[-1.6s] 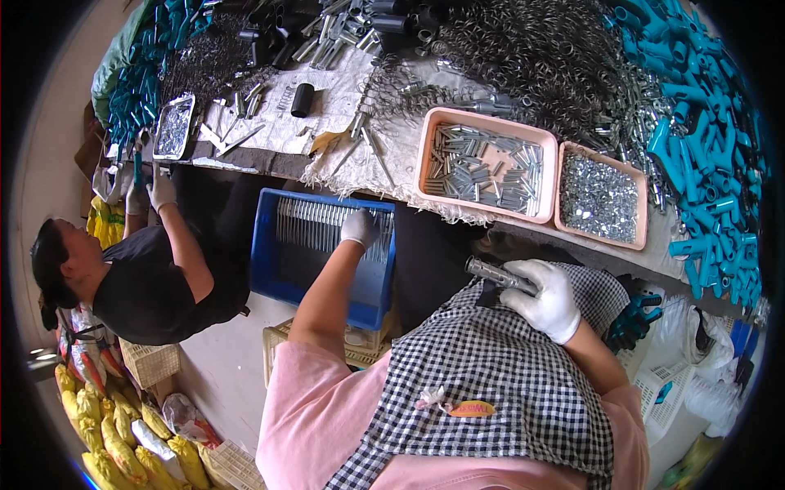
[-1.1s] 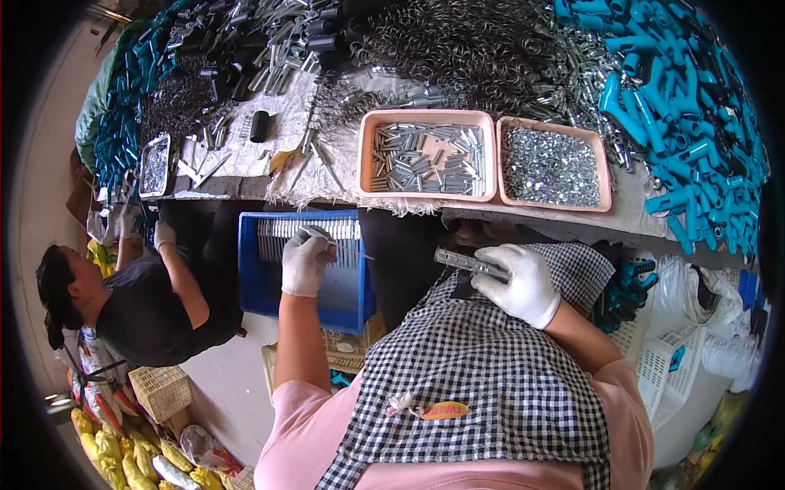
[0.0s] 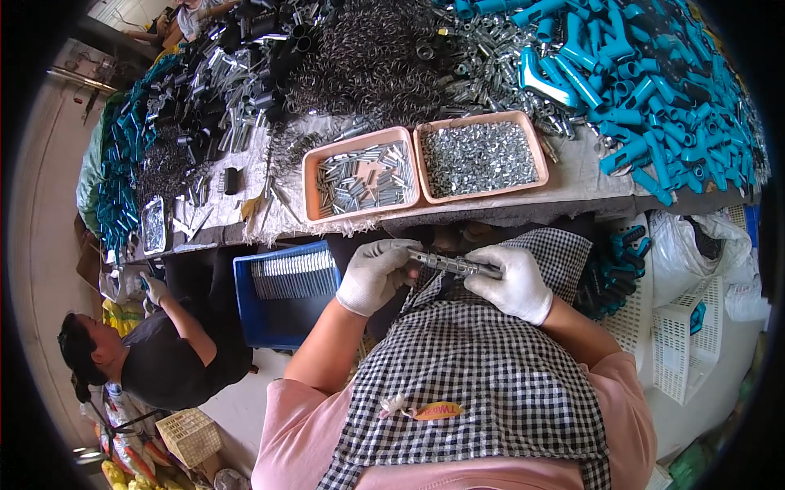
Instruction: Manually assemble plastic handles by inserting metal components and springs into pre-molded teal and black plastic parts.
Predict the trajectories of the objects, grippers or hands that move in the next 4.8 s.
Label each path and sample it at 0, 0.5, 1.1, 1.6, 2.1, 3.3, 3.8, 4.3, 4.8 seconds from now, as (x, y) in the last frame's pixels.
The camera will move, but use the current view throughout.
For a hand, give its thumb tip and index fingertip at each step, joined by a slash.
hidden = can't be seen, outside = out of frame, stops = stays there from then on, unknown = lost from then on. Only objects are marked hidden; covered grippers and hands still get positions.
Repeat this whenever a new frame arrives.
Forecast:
steel shaft assembly: (454, 265) (464, 258) (509, 229) (558, 224) (547, 219) (492, 263) hidden hidden hidden
thin metal strip: (413, 255) (444, 250) hidden hidden hidden hidden hidden hidden hidden
straight teal plastic sleeve: hidden hidden hidden (559, 69) (528, 81) (433, 253) (447, 276) (445, 246) (457, 263)
teal pistol-grip handle: (540, 81) (540, 81) (540, 81) (540, 81) (524, 105) (535, 126) stops
small metal pin: hidden hidden hidden hidden hidden hidden hidden (368, 158) (432, 255)
left hand: (401, 251)/(416, 248) (421, 243)/(439, 239) (469, 203)/(479, 202) (539, 84)/(549, 79) (499, 86)/(498, 78) (413, 261)/(413, 237) (433, 254)/(433, 269) (372, 169)/(365, 156) (431, 264)/(429, 255)
right hand: (467, 283)/(469, 260) (468, 280)/(473, 240) (508, 251)/(522, 225) (551, 246)/(563, 223) (541, 240)/(550, 218) (485, 277)/(487, 251) (445, 298)/(445, 266) (452, 269)/(459, 246) (449, 281)/(458, 258)

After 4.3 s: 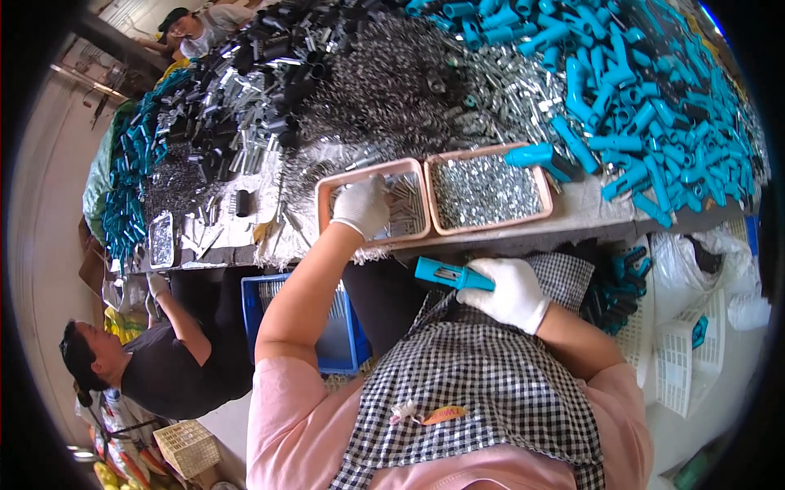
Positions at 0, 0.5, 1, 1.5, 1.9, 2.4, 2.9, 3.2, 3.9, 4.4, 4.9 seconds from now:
straight teal plastic sleeve: (454, 276) (465, 292) (460, 313) (484, 293) (488, 279) (490, 262) (503, 277) (498, 291) (516, 241) (504, 242) (500, 273)
small metal pin: (379, 187) (441, 285) hidden hidden hidden hidden hidden hidden hidden hidden hidden
small metal stud: hidden hidden hidden hidden hidden hidden hidden hidden hidden (474, 202) (488, 250)
left hand: (383, 198)/(376, 184) (440, 293)/(439, 284) (450, 324)/(440, 303) (474, 311)/(480, 263) (465, 211)/(461, 204) (463, 207)/(457, 206) (479, 279)/(482, 264) (463, 293)/(479, 274) (469, 201)/(456, 203) (470, 207)/(470, 201) (483, 274)/(478, 265)
right hand: (460, 298)/(467, 275) (456, 308)/(466, 287) (457, 330)/(470, 307) (498, 319)/(494, 275) (508, 309)/(512, 277) (509, 293)/(516, 262) (506, 299)/(512, 269) (504, 315)/(499, 263) (528, 273)/(519, 236) (521, 272)/(504, 240) (506, 286)/(490, 254)

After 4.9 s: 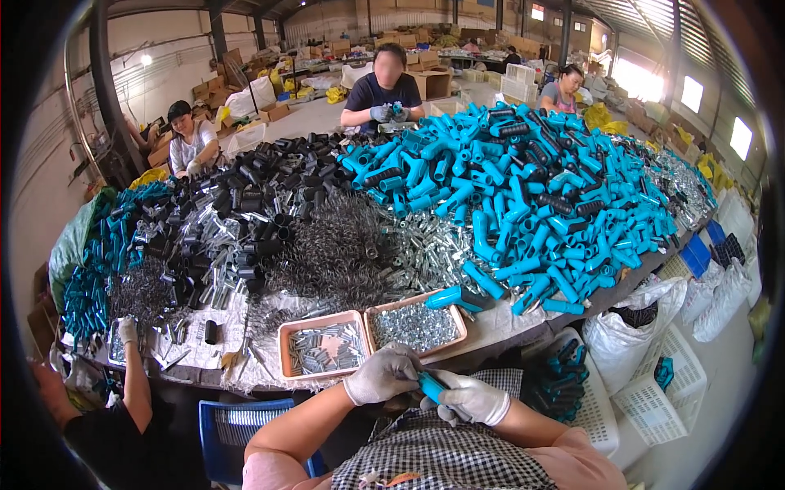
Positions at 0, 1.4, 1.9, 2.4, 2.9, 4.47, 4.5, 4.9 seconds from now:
steel shaft assembly: hidden (469, 385) (449, 401) (437, 413) (430, 424) (393, 457) (393, 457) hidden
straight teal plastic sleeve: (430, 386) (446, 351) (422, 364) (405, 377) (394, 391) (396, 425) (398, 426) hidden
black plastic sleeve: hidden hidden (253, 273) (250, 278) (326, 330) (396, 385) (398, 384) (408, 384)
left hand: (416, 388)/(411, 382) (279, 277)/(260, 262) (254, 279)/(246, 268) (257, 286)/(233, 267) (316, 336)/(318, 313) (412, 408)/(409, 406) (413, 408)/(411, 406) (419, 396)/(407, 385)
right hand: (437, 395)/(421, 375) (467, 360)/(446, 356) (444, 374)/(422, 367) (428, 386)/(403, 377) (419, 399)/(390, 392) (413, 305)/(405, 290) (412, 320)/(404, 311) (436, 370)/(431, 360)

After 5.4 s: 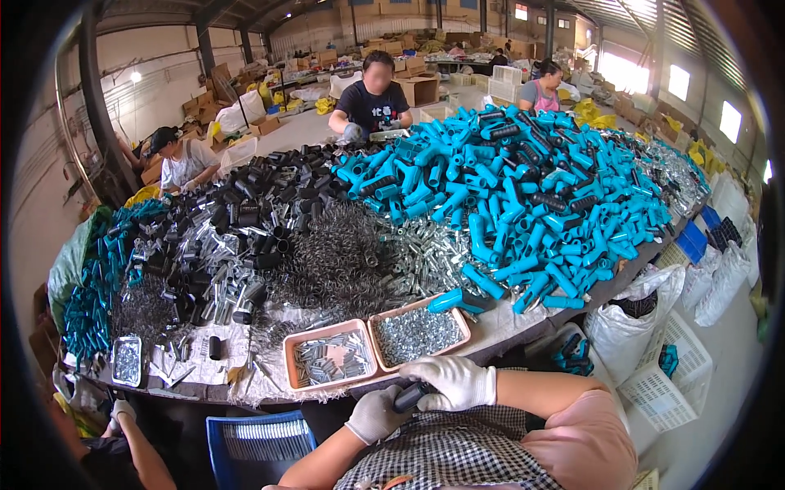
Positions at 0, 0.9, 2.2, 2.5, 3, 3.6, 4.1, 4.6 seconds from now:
teal pistol-grip handle: (457, 300) (465, 297) (431, 404) (445, 387) (454, 377) (442, 402) (445, 393) (432, 396)
black plastic sleeve: (410, 396) (400, 399) (370, 400) (389, 405) (383, 398) (401, 410) (399, 406) (387, 400)
left hand: (416, 414)/(402, 396) (408, 413)/(394, 403) (372, 408)/(360, 399) (377, 413)/(368, 405) (384, 408)/(371, 395) (388, 422)/(380, 413) (383, 417)/(376, 408) (376, 412)/(371, 400)
right hand: (420, 412)/(402, 366) (449, 302)/(454, 281) (427, 406)/(414, 392) (438, 403)/(426, 381) (448, 389)/(435, 374) (444, 410)/(426, 400) (430, 402)/(421, 400) (428, 403)/(408, 390)

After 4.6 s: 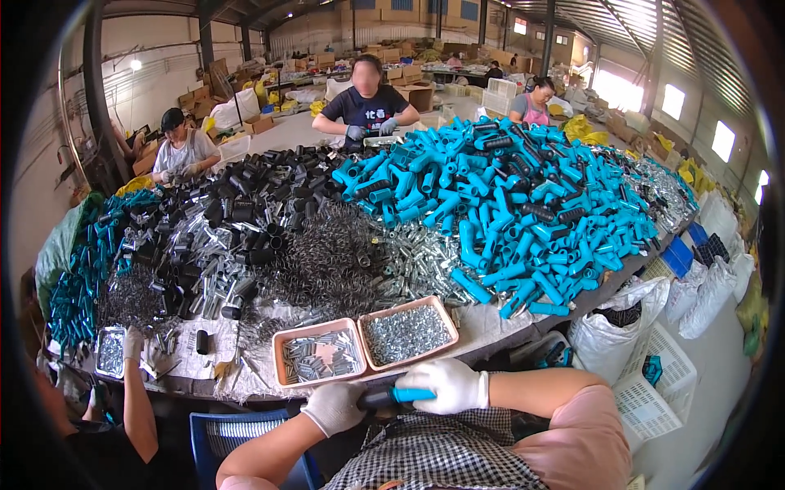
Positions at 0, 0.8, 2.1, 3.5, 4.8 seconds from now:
steel shaft assembly: hidden hidden hidden (314, 332) (413, 404)
black plastic sleeve: (377, 398) (373, 388) (384, 412) (376, 375) hidden
left hand: (365, 411)/(360, 399) (355, 392)/(347, 384) (375, 423)/(369, 413) (317, 349)/(304, 331) (418, 410)/(423, 394)
right hand: (418, 402)/(398, 388) (407, 383)/(393, 382) (430, 378)/(408, 357) (406, 414)/(394, 371) (430, 397)/(417, 395)

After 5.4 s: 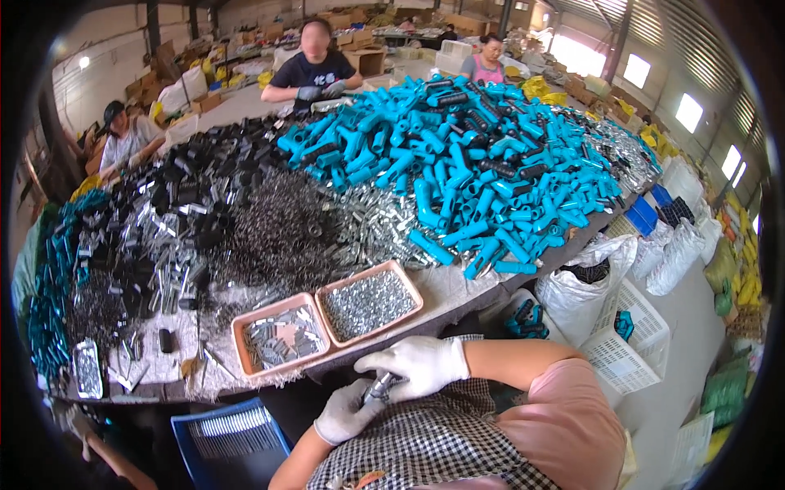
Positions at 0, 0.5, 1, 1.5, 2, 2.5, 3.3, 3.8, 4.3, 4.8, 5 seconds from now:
steel shaft assembly: (381, 386) (382, 388) (394, 384) (398, 385) (399, 383) (398, 391) (389, 390) (395, 381) (392, 391) stops
teal pistol-grip handle: hidden hidden hidden hidden hidden hidden hidden (277, 410) (282, 414) (309, 453) (283, 413)
black plastic sleeve: hidden hidden hidden hidden hidden hidden hidden (314, 407) (324, 420) (334, 433) (317, 410)
left hand: (383, 403)/(377, 396) (393, 400)/(385, 393) (398, 401)/(393, 392) (401, 402)/(397, 394) (402, 402)/(398, 393) (403, 402)/(399, 393) (394, 403)/(393, 399) (385, 398)/(368, 389) (387, 406)/(374, 397) (387, 401)/(384, 411) (391, 409)/(376, 397)
right hand: (389, 392)/(365, 369) (396, 394)/(380, 378) (399, 395)/(380, 372) (409, 394)/(402, 376) (405, 397)/(405, 376) (403, 398)/(393, 382) (403, 396)/(390, 377) (397, 370)/(420, 387) (405, 395)/(416, 378) (403, 398)/(399, 376) (394, 384)/(417, 397)

